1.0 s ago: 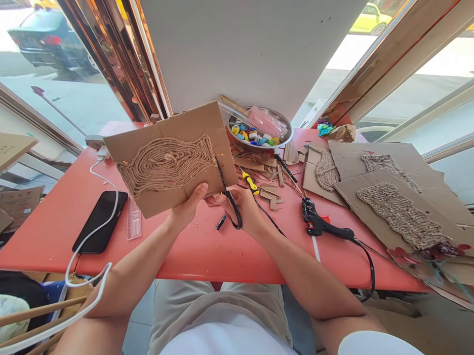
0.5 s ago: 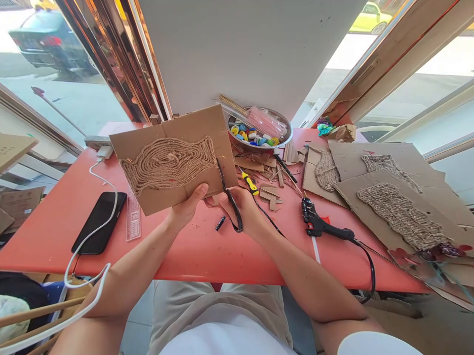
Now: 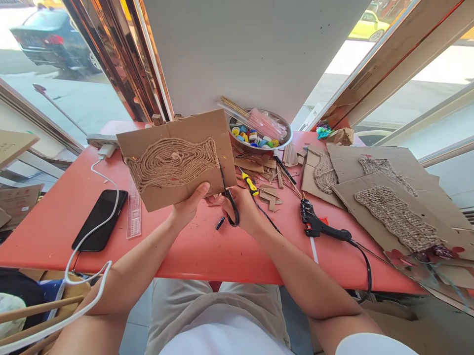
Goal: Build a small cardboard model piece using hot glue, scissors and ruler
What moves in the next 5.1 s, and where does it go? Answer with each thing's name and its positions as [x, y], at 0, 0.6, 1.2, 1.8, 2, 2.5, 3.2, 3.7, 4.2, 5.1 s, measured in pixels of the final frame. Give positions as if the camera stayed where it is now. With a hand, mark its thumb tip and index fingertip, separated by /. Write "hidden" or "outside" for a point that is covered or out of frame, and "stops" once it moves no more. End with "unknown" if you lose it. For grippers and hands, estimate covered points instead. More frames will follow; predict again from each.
cardboard sheet with twine vase design: [178, 159] [181, 158] [176, 154] [163, 155] [166, 156] [179, 159] [182, 163] [178, 162] [175, 163] [179, 165]
right hand: [206, 193]/[218, 207] [240, 182]/[222, 210] [227, 191]/[216, 218] [233, 187]/[225, 213] [233, 192]/[227, 213] [221, 185]/[215, 212] [229, 185]/[215, 208] [225, 192]/[218, 209] [213, 185]/[228, 212] [223, 186]/[230, 208]

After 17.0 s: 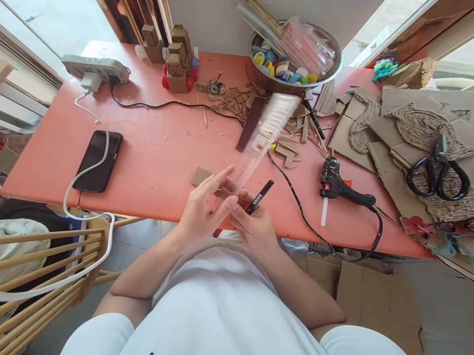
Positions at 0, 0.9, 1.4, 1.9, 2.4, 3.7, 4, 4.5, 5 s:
clear plastic ruler: [261, 144] [224, 185] [228, 186] [228, 184] [228, 184] [233, 182] stops
black marker pen: [258, 198] [246, 204] [259, 205] [257, 200] [255, 201] [252, 195] [254, 191] [255, 183] [258, 184]
plain brown cardboard strip: [211, 181] [222, 184] [225, 184] stops
left hand: [231, 194]/[235, 165] [199, 184]/[210, 168] [193, 195]/[205, 184] [194, 195]/[206, 183] [194, 196]/[209, 180] [195, 195]/[210, 177] [195, 195]/[210, 179] [195, 195]/[210, 179] [211, 203]/[217, 182]
right hand: [225, 199]/[225, 202] [251, 194]/[235, 188] [266, 199]/[246, 188] [268, 197]/[242, 187] [266, 198]/[242, 189] [265, 192]/[240, 181] [253, 190]/[242, 172] [250, 182]/[241, 172] [252, 182]/[242, 174]

